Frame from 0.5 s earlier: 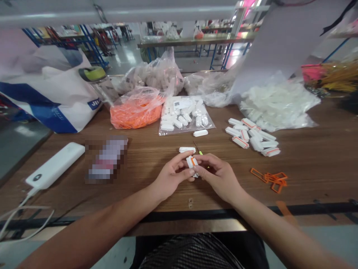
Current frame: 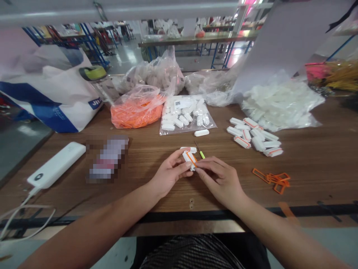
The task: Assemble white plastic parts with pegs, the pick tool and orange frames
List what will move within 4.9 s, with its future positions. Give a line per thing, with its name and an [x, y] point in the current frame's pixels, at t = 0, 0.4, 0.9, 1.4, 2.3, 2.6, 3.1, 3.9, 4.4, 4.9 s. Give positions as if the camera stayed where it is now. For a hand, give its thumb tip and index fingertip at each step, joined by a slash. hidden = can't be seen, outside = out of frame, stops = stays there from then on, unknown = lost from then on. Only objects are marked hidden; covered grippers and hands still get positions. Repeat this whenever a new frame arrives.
white oblong plastic part: [190, 159] [188, 160] [189, 163] [190, 164] [193, 168] [193, 170] [193, 172] [193, 174] [191, 176] [190, 169]
orange plastic frame: [191, 158] [191, 160] [190, 163] [191, 164] [193, 166] [193, 167] [193, 170] [192, 173] [190, 176] [190, 169]
left hand: [192, 163]/[192, 150] [194, 161]/[193, 153] [192, 160]/[192, 154] [196, 162]/[193, 156] [194, 168]/[198, 154] [192, 169]/[201, 157] [191, 170]/[202, 158] [193, 168]/[202, 162] [194, 165]/[201, 166] [189, 158]/[194, 158]
right hand: [199, 169]/[193, 167] [197, 173]/[190, 172] [198, 174]/[193, 174] [199, 176]/[195, 176] [198, 169]/[196, 173] [199, 167]/[198, 170] [200, 168]/[197, 171] [198, 170]/[193, 172] [196, 172]/[196, 174] [193, 175]/[192, 165]

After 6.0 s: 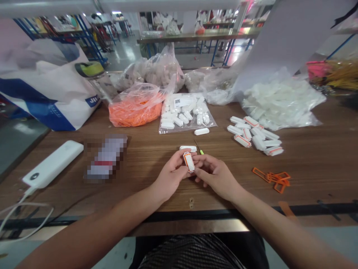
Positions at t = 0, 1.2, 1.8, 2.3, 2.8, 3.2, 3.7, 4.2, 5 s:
white oblong plastic part: [189, 162] [268, 120] hidden hidden hidden hidden hidden hidden hidden
white perforated plastic part: [201, 132] [201, 132] [209, 130] [201, 167] [195, 166] [196, 180] [195, 177] [195, 176] [195, 174]
left hand: [193, 165]/[193, 152] [194, 169]/[197, 157] [194, 168]/[196, 163] [199, 173]/[196, 160] [196, 170]/[197, 164] [193, 174]/[198, 177] [191, 185]/[194, 169] [190, 178]/[192, 173] [189, 177]/[191, 174]
right hand: [193, 171]/[190, 161] [254, 122]/[257, 120] [210, 133]/[209, 133] [203, 170]/[204, 171] [199, 182]/[195, 179] [233, 177]/[232, 183] [229, 184]/[232, 194] [232, 179]/[233, 185] [234, 171]/[234, 178]

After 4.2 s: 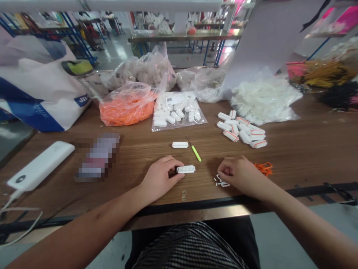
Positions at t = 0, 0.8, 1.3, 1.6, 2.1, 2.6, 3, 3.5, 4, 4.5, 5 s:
right hand: [222, 172]/[222, 178] [223, 165]/[224, 171] [223, 165]/[228, 174] [223, 165]/[221, 170] [229, 163]/[222, 167] [225, 167]/[223, 173] [226, 166]/[223, 171] [225, 169]/[228, 176] [226, 171]/[225, 176] [220, 167]/[221, 173] [221, 170]/[224, 174]

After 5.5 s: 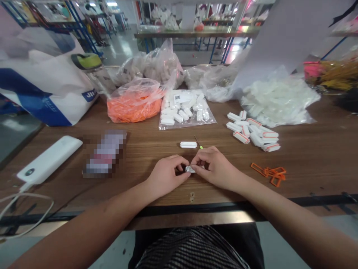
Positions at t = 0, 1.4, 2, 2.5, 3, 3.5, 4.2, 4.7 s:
small white peg: hidden hidden [231, 174] [232, 174] [224, 169] [189, 167] [188, 167] hidden
right hand: [193, 166]/[195, 169] [233, 172]/[241, 182] [232, 170]/[238, 178] [234, 172]/[237, 180] [226, 169]/[229, 176] [192, 166]/[193, 171] [194, 169]/[191, 172] [215, 166]/[214, 169]

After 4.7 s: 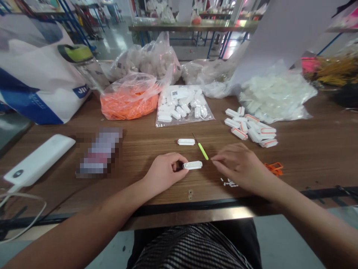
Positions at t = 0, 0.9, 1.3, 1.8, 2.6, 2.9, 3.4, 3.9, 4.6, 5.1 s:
small white peg: hidden [209, 168] [189, 163] [190, 164] [189, 164] hidden hidden hidden hidden hidden
small white peg: hidden hidden hidden hidden hidden hidden [230, 178] [190, 163] [191, 163] hidden
right hand: [214, 163]/[212, 167] [211, 168]/[212, 174] [191, 163]/[192, 167] [193, 164]/[193, 170] [193, 167]/[189, 170] [227, 162]/[230, 170] [232, 175]/[235, 182] [193, 161]/[194, 166] [200, 165]/[197, 167] [227, 177]/[231, 185]

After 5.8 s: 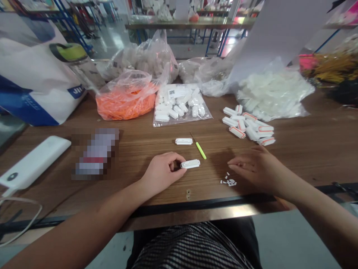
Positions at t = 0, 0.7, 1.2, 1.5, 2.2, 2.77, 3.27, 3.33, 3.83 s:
small white peg: [228, 173] [231, 172] [223, 169] [188, 163] [186, 164] [186, 164] hidden hidden hidden
right hand: [230, 166]/[232, 173] [233, 170]/[233, 176] [225, 169]/[227, 174] [191, 164]/[193, 168] [188, 163]/[190, 169] [190, 169]/[187, 171] unknown

